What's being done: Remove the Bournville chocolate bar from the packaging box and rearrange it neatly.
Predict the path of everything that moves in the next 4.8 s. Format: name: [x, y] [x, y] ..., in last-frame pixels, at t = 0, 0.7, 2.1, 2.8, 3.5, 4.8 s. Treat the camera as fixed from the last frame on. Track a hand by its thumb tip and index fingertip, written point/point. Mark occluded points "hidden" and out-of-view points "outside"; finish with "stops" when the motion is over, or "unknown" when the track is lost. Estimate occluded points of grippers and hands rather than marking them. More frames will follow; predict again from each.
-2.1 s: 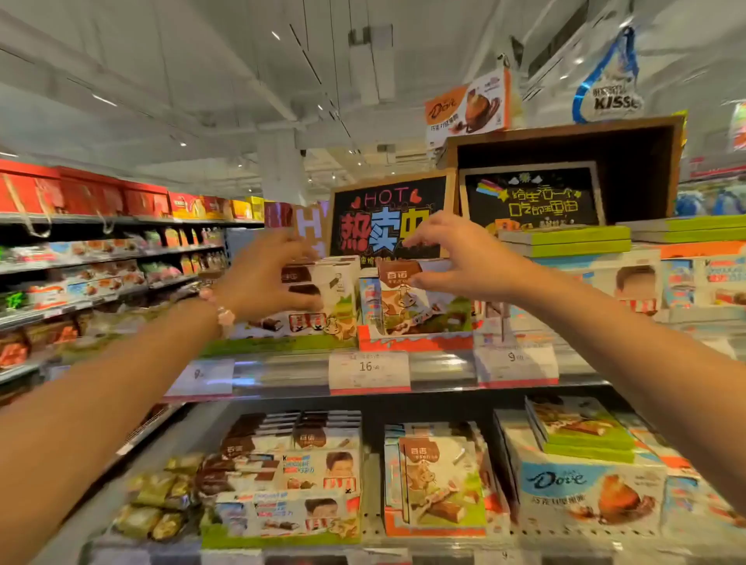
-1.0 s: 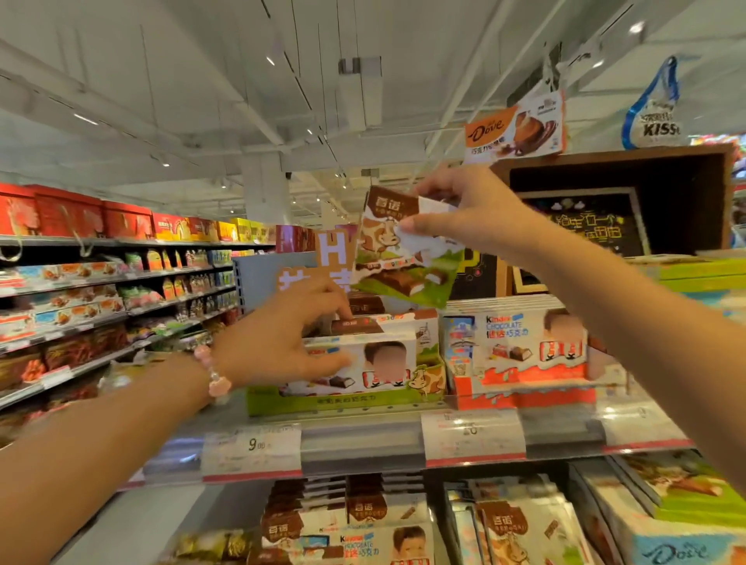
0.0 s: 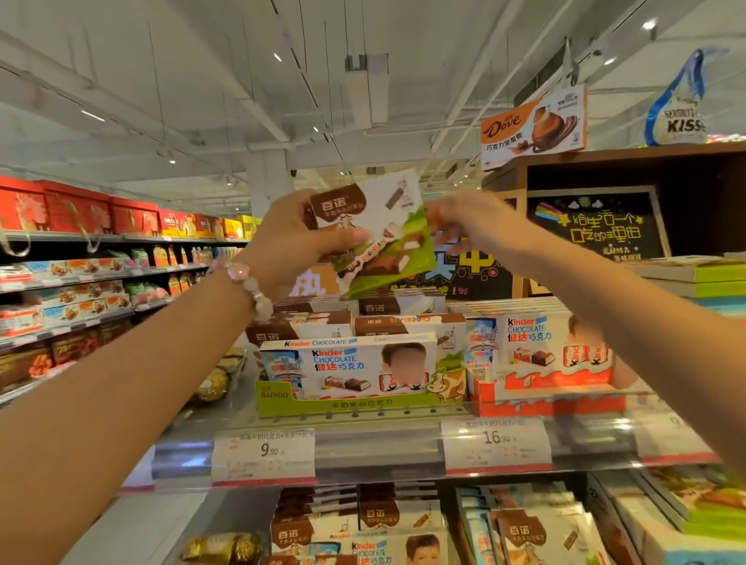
green and white chocolate bar pack: [373, 233] [322, 237] [383, 306] [406, 308] hidden hidden
Kinder chocolate box: hidden [378, 307] [561, 273] [561, 348] [545, 352] [553, 371]
Kinder chocolate box: [349, 368] [349, 368] [349, 368] [349, 368] [349, 368] [521, 299]
left hand: [368, 237]/[358, 209] [315, 245]/[296, 212] [383, 310]/[375, 291] [427, 294]/[394, 278] [372, 306]/[373, 297] [403, 317]/[432, 290]
right hand: [430, 214]/[418, 225] [392, 306]/[390, 306] [582, 239]/[574, 246] [555, 307]/[562, 311] [548, 332]/[540, 311] [580, 279]/[569, 269]

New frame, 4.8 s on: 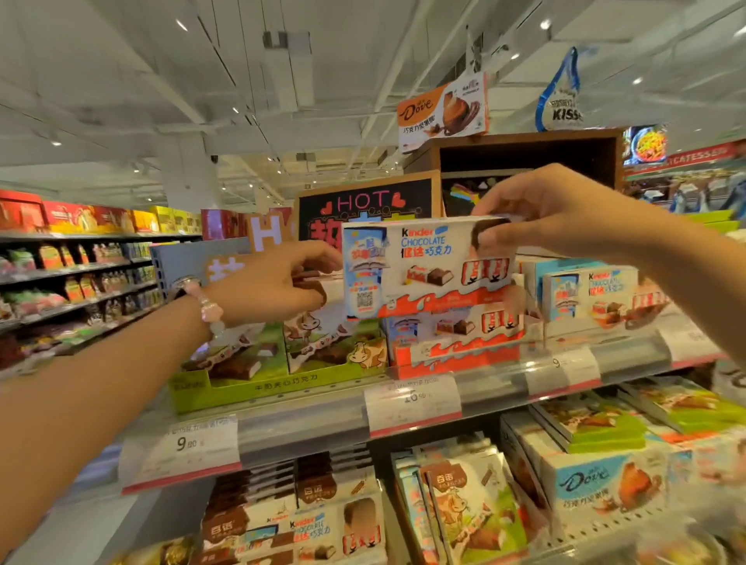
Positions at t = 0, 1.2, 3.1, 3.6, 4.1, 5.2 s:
Kinder chocolate box: [429, 267] [455, 311] [456, 324] stops
stack of green and white chocolate bar packs: [618, 232] [618, 232] hidden hidden [592, 220] [393, 233]
stack of green and white chocolate bar packs: hidden [730, 222] [710, 220] [706, 218] [690, 207] [499, 181]
left hand: [324, 294]/[351, 266] [390, 289]/[397, 287] unknown
right hand: [475, 245]/[466, 236] [487, 281]/[485, 265] [654, 217]/[656, 215] [652, 214]/[657, 211] [668, 206]/[666, 200] [479, 194]/[475, 184]

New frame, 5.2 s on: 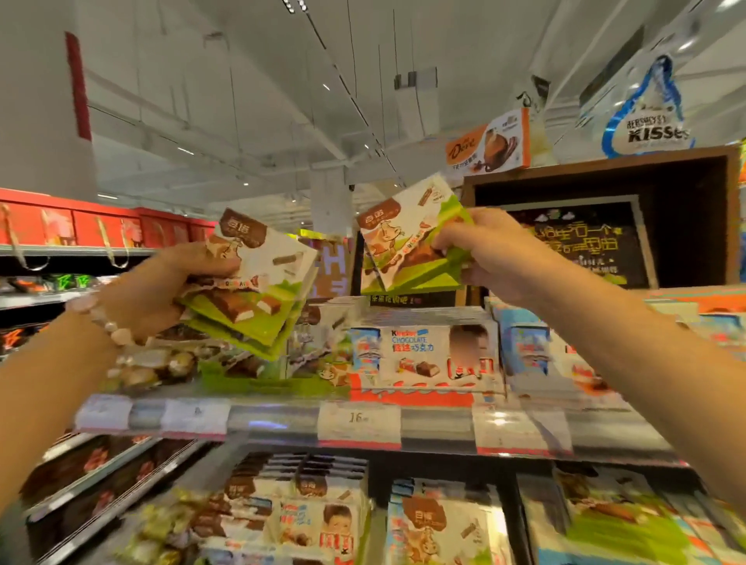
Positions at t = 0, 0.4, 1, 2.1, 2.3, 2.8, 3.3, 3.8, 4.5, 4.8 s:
stack of green and white chocolate bar packs: [251, 285] [167, 315] [216, 308] [249, 319] [248, 321] [239, 283] [258, 238] [241, 252] [251, 281] [251, 297]
stack of green and white chocolate bar packs: [414, 237] [288, 283] [296, 319] [323, 342] [323, 343] [308, 347] stops
left hand: [235, 280]/[261, 266] [149, 313]/[201, 296] [215, 294]/[245, 282] [247, 307]/[277, 299] [247, 309]/[274, 297] [235, 281]/[258, 262] [245, 349]/[253, 297] [229, 329]/[233, 315] [229, 329]/[227, 313] [229, 328]/[234, 275]
right hand: [429, 243]/[426, 234] [306, 284]/[304, 233] [301, 321]/[318, 282] [309, 340]/[320, 290] [311, 340]/[324, 296] [257, 269]/[275, 245] [280, 229]/[296, 210] [256, 247]/[274, 223] [263, 283]/[269, 253] [264, 292]/[258, 276]

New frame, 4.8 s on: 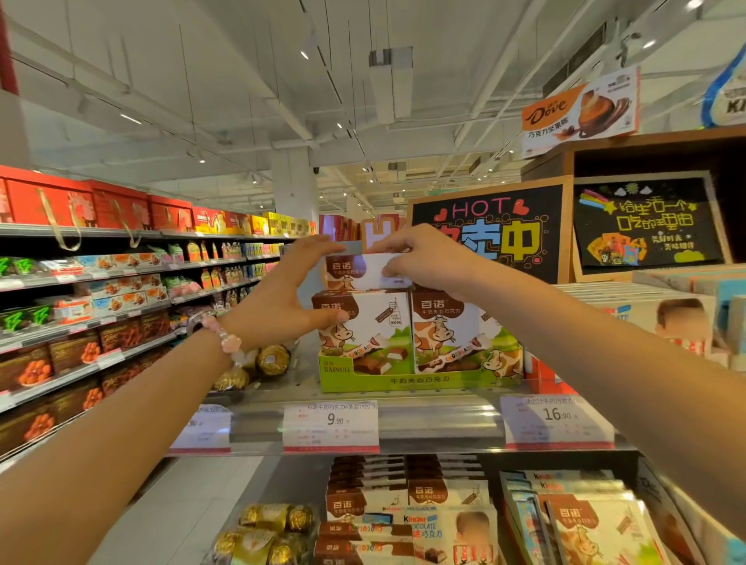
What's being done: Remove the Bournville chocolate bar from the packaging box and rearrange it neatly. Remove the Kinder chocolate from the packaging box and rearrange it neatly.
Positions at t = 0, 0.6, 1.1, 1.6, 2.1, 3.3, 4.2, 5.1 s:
Kinder chocolate box: hidden hidden outside outside outside outside outside [632, 266]
left hand: [353, 311]/[349, 246] [347, 309]/[345, 290] [465, 264]/[458, 246] outside/[745, 249] outside outside outside/[608, 279] [708, 377]/[703, 328]
right hand: [383, 266]/[365, 248] [378, 252]/[366, 247] [546, 229]/[527, 228] outside outside outside outside [623, 259]/[614, 227]

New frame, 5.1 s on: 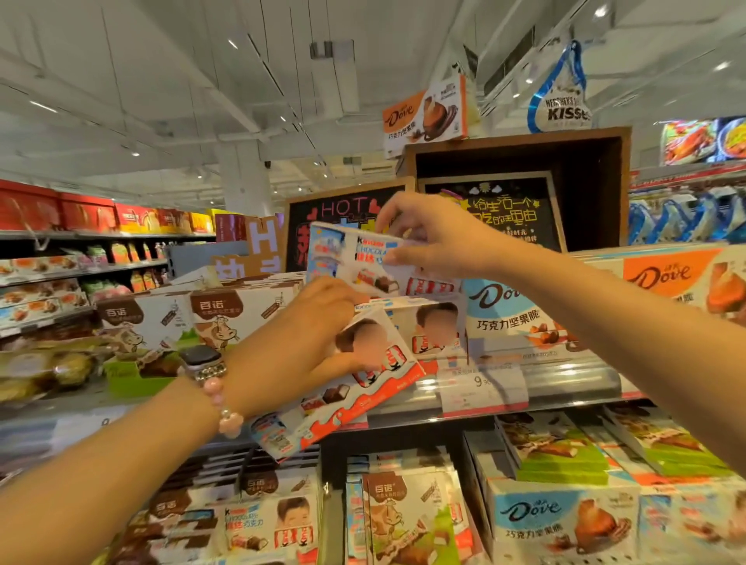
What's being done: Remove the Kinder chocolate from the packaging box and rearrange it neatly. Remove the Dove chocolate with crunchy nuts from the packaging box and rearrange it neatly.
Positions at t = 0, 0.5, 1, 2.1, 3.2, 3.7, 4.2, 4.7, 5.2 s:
Kinder chocolate box: [338, 384] [342, 368] [360, 303] [437, 172] [376, 266] [382, 268] [393, 274] hidden hidden
Kinder chocolate box: [382, 263] [394, 291] [382, 289] stops
left hand: [391, 361]/[394, 318] [387, 339]/[386, 314] [387, 235]/[382, 243] [372, 251]/[357, 207] [376, 336]/[365, 293] [373, 330]/[369, 285] [384, 335]/[385, 265] [573, 284]/[542, 249] [560, 293]/[535, 267]
right hand: [382, 257]/[373, 228] [370, 276]/[351, 277] [381, 261]/[351, 200] [471, 159]/[455, 139] [407, 255]/[383, 246] [430, 262]/[416, 259] [451, 255]/[426, 253] [656, 242]/[628, 231] [683, 284]/[667, 259]

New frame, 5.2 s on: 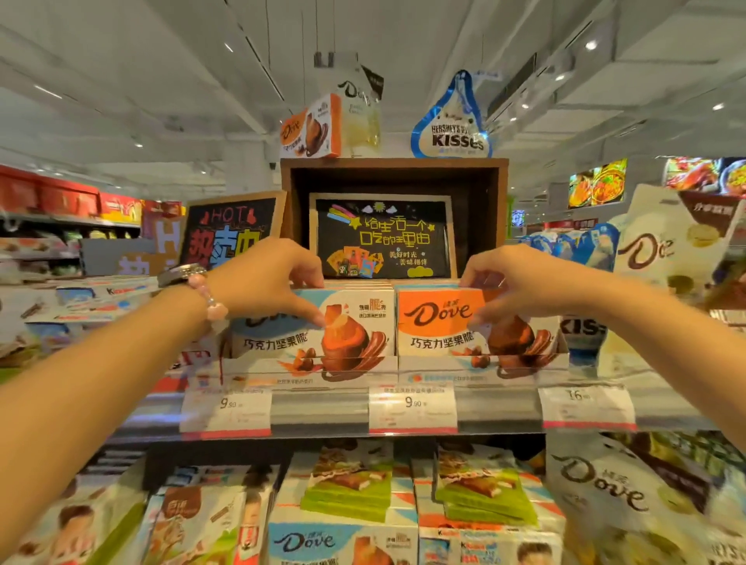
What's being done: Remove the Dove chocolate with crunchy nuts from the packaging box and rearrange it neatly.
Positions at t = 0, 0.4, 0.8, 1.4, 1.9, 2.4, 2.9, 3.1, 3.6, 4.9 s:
blue Dove chocolate box: [312, 331] [311, 308] [288, 215] [168, 259] [201, 280] [283, 318] [429, 259] [483, 240] [483, 277] [467, 322]
orange Dove chocolate box: [478, 323] [477, 319] [473, 262] [333, 286] [342, 341] [324, 337] [305, 332] stops
left hand: [331, 320]/[325, 291] [329, 297]/[320, 271] [298, 204]/[291, 177] [189, 241]/[200, 204] [214, 256]/[238, 230] [317, 309]/[312, 242] [382, 262]/[377, 204] [362, 303]/[365, 239] [348, 324]/[357, 287] [347, 323]/[358, 283]
right hand: [464, 322]/[457, 296] [461, 308]/[451, 286] [460, 242]/[447, 218] [295, 270]/[301, 246] [306, 300]/[299, 272] [345, 252]/[329, 194] [439, 247]/[408, 205] [492, 227]/[462, 190] [498, 275]/[483, 242] [434, 286]/[413, 265]

